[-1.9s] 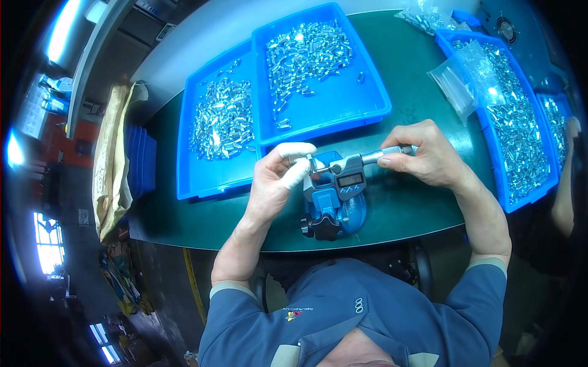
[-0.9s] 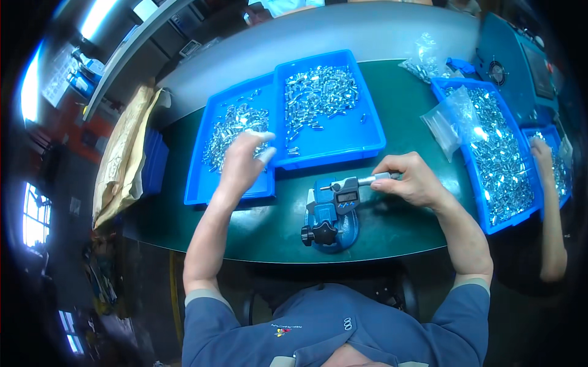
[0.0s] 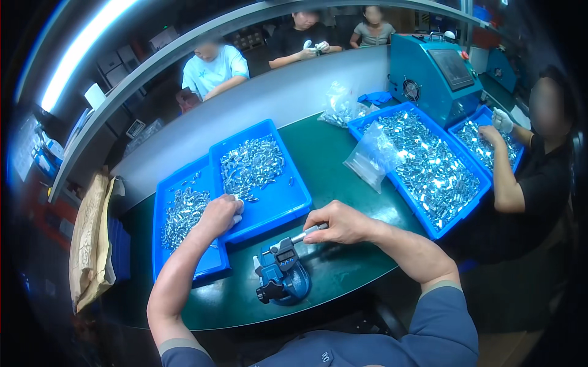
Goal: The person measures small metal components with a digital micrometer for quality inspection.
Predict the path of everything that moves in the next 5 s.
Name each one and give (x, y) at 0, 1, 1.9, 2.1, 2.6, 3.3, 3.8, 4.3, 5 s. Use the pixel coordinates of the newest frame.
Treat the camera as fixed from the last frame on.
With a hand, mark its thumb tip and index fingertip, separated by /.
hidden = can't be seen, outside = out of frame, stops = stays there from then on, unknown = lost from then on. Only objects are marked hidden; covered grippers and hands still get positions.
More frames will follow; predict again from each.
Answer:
left hand: (238, 220)/(237, 213) (253, 242)/(254, 233) (257, 251)/(258, 241) (262, 257)/(260, 243) (262, 258)/(259, 242) (264, 258)/(260, 242) (264, 258)/(260, 244) (259, 248)/(265, 238) (262, 251)/(264, 242)

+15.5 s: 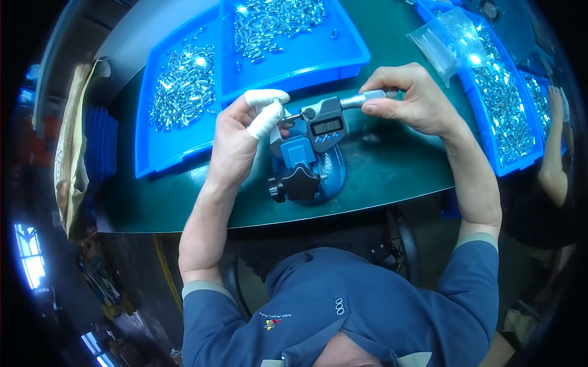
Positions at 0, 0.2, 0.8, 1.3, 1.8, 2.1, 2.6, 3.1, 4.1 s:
left hand: (279, 107)/(283, 95) (280, 107)/(283, 98) (274, 103)/(283, 94) (277, 105)/(282, 96) (279, 106)/(282, 96) (277, 104)/(284, 95) (270, 101)/(274, 90) (233, 62)/(226, 49) (262, 98)/(261, 78)

